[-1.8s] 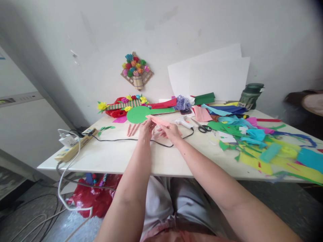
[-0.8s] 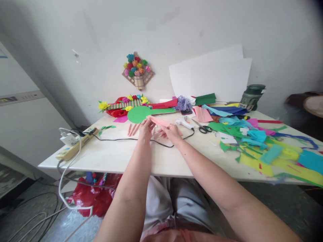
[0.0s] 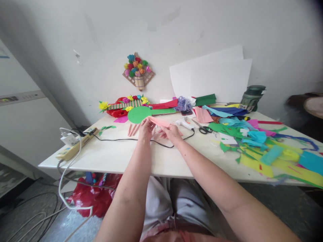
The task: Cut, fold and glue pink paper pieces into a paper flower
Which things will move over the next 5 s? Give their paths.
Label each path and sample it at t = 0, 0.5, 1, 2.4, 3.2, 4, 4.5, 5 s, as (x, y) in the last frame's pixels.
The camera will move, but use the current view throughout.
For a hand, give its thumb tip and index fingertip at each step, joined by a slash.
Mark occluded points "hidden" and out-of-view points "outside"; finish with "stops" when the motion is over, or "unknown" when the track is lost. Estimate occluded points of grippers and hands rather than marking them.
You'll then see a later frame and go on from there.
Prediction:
folded pink paper: (160, 122) (160, 123) (160, 121) (169, 124) (167, 124) (164, 124) (161, 124) (162, 123)
black-handled scissors: (203, 128) (203, 128) (203, 128) hidden hidden (187, 118) (171, 127) (174, 124)
left hand: (149, 117)/(148, 119) (152, 118)/(152, 120) (156, 119)/(156, 121) (165, 123)/(165, 124) (163, 123)/(162, 124) (161, 122)/(159, 122) (158, 122)/(156, 122) (158, 121)/(155, 122)
right hand: (160, 126)/(158, 130) (160, 126)/(159, 129) (161, 126)/(160, 130) (200, 128)/(202, 123) (197, 129)/(200, 123) (186, 120)/(186, 117) (170, 127)/(167, 130) (170, 124)/(170, 123)

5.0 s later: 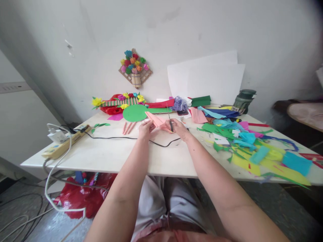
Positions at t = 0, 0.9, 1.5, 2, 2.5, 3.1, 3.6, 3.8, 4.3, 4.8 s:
black-handled scissors: (171, 123) (170, 129) (173, 132) (168, 132) stops
right hand: (166, 123)/(166, 122) (167, 131)/(167, 133) (170, 135)/(174, 137) (163, 134)/(167, 136) stops

